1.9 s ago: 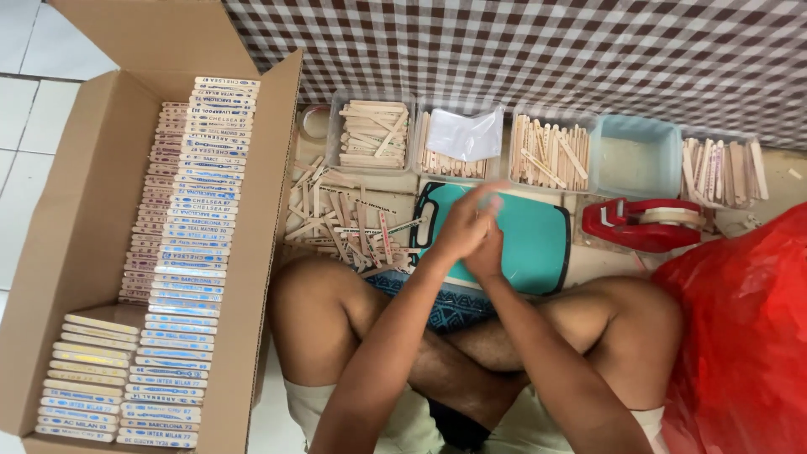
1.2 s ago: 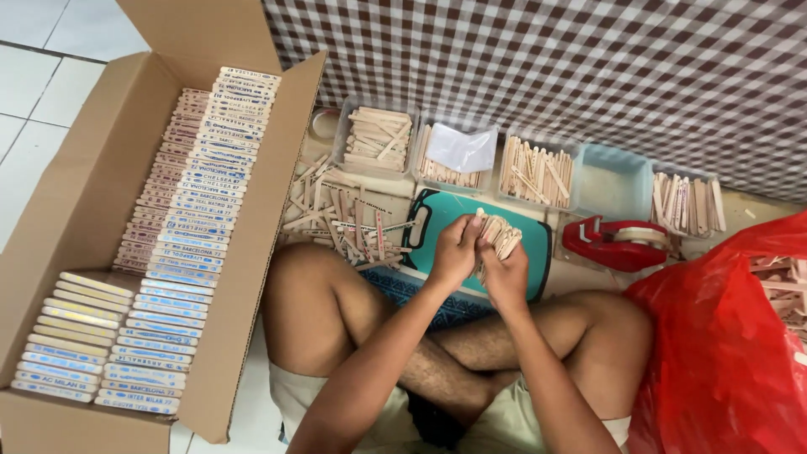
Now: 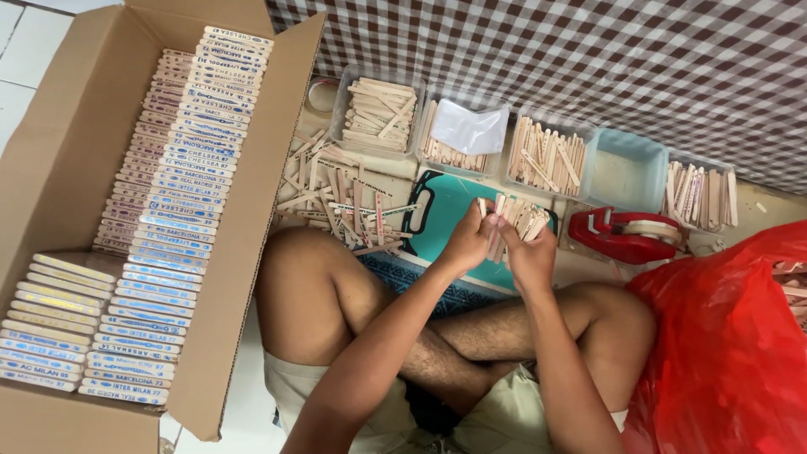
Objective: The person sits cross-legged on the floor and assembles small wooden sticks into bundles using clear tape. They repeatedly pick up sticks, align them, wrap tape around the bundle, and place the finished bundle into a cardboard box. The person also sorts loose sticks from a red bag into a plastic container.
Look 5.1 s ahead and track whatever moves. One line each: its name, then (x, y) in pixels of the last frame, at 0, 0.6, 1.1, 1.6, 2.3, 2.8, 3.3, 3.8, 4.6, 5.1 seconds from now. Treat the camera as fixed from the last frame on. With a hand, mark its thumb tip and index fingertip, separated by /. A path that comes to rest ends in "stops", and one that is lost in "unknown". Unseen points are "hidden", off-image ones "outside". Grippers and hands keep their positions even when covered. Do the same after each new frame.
bundle of wooden sticks: (514, 223) (537, 224) (522, 220) (507, 221) (555, 227) (511, 220) (543, 226) (497, 206) stops
left hand: (494, 215)/(496, 211) (477, 202)/(483, 202) (492, 212)/(498, 205) (496, 206)/(501, 206) (467, 192)/(469, 192) (500, 208)/(506, 214) (480, 197)/(484, 189) (481, 205)/(484, 198) (480, 203)/(481, 202) (485, 204)/(476, 194)
right hand: (493, 220)/(510, 207) (526, 215)/(540, 209) (499, 219)/(519, 212) (495, 220)/(503, 218) (542, 211)/(557, 211) (500, 223)/(509, 222) (531, 211)/(533, 214) (506, 214)/(521, 207) (490, 220)/(499, 213) (492, 227)/(498, 226)

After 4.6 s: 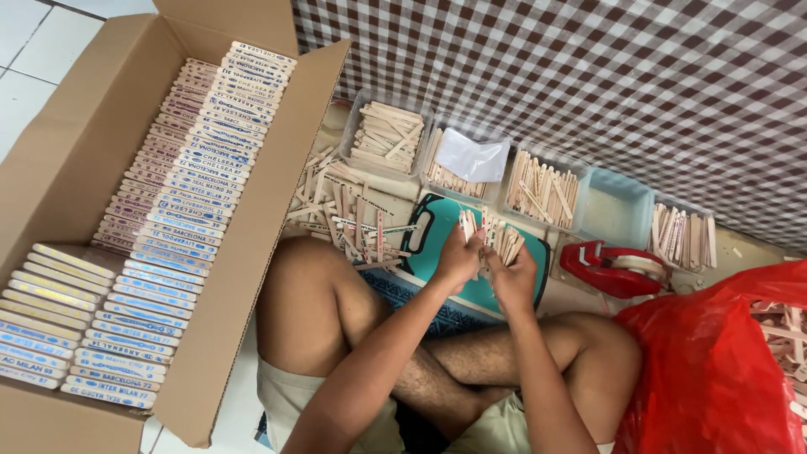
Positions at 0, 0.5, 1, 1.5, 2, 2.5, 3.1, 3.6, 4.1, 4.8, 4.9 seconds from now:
bundle of wooden sticks: (492, 236) (493, 237) (492, 238) (504, 242) (496, 235) (472, 232) (491, 235) (482, 236) (467, 226) (483, 229) (483, 231)
right hand: (489, 245)/(497, 239) (490, 252)/(496, 251) (494, 242)/(497, 244) (518, 248)/(526, 231) (497, 240)/(506, 240) (504, 240)/(495, 246) (493, 241)/(506, 239) (488, 249)/(492, 250) (526, 228)/(526, 225) (497, 241)/(502, 236) (493, 242)/(501, 239)

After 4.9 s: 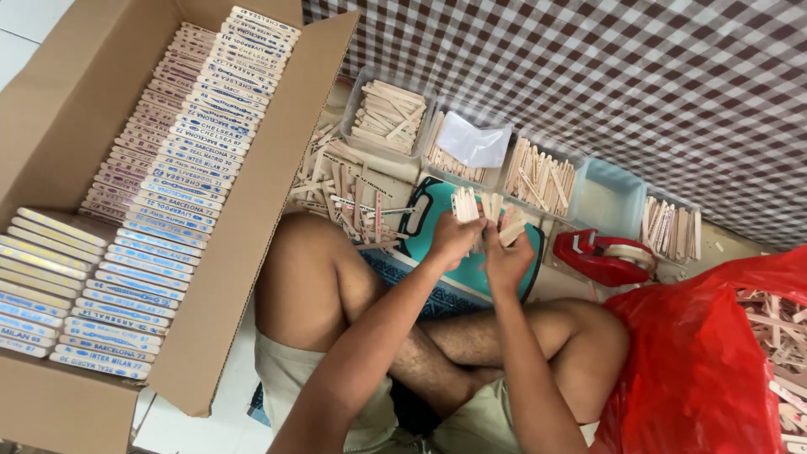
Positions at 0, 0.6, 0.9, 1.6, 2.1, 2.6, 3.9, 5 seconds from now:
bundle of wooden sticks: (482, 213) (461, 214) (437, 197) (456, 205) (465, 209) (448, 203) (460, 201) (465, 210)
left hand: (487, 217)/(479, 210) (474, 205)/(471, 195) (446, 183)/(441, 174) (481, 207)/(472, 199) (485, 215)/(469, 214) (472, 201)/(461, 198) (490, 202)/(480, 193) (482, 218)/(466, 212)
right hand: (492, 224)/(499, 222) (517, 225)/(527, 215) (540, 222)/(564, 215) (493, 212)/(493, 206) (491, 222)/(491, 232) (521, 222)/(515, 223) (472, 240)/(477, 236) (488, 219)/(486, 216)

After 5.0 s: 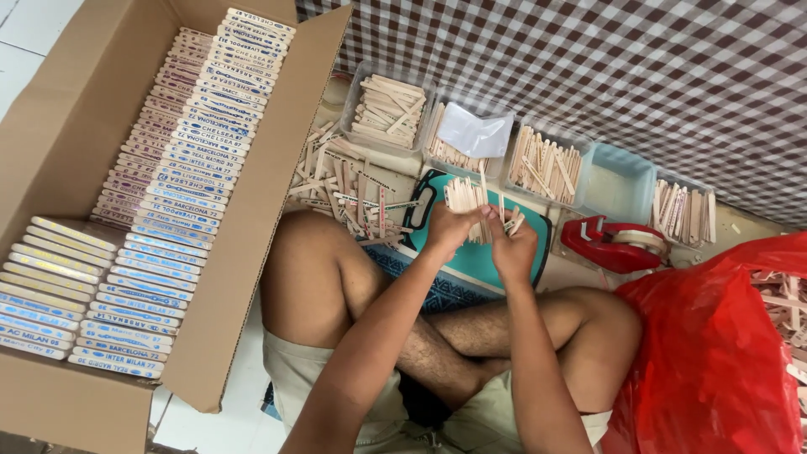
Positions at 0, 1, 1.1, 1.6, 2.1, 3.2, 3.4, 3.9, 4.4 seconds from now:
bundle of wooden sticks: (468, 204) (474, 210) (476, 211) (472, 209) (469, 209) (507, 236) (505, 239) (496, 242) (496, 236)
left hand: (485, 212)/(470, 206) (502, 217)/(486, 209) (496, 218)/(482, 210) (498, 215)/(482, 207) (488, 212)/(475, 204) (525, 247)/(528, 239) (527, 250)/(529, 243) (517, 249)/(521, 242) (518, 243)/(519, 236)
right hand: (491, 213)/(490, 209) (507, 211)/(512, 208) (506, 211)/(513, 210) (501, 214)/(495, 202) (485, 216)/(487, 210) (516, 187)/(503, 209) (514, 192)/(504, 206) (490, 199)/(490, 188) (486, 183)/(485, 167)

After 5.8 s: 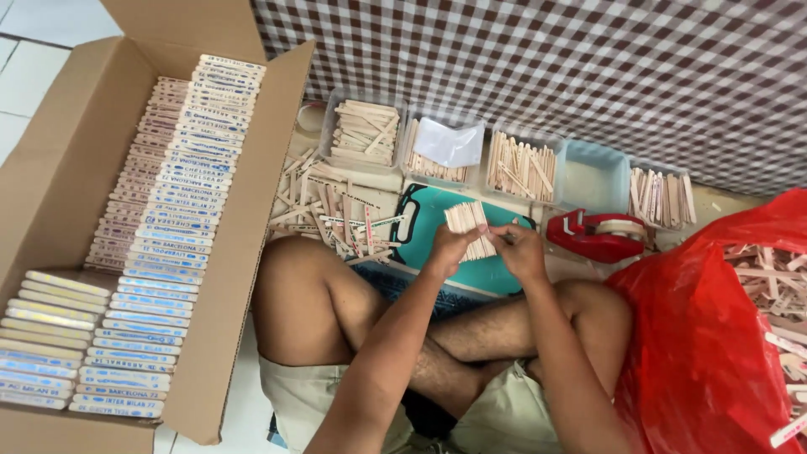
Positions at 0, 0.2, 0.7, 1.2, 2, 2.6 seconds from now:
left hand: (491, 225)/(475, 223) (475, 222)/(464, 226) (474, 216)/(465, 225) (482, 223)/(462, 230) (480, 221)/(456, 228) (477, 215)/(467, 224)
right hand: (488, 232)/(490, 228) (486, 232)/(485, 226) (459, 249)/(477, 221) (481, 233)/(484, 224) (529, 240)/(529, 238) (468, 247)/(471, 218)

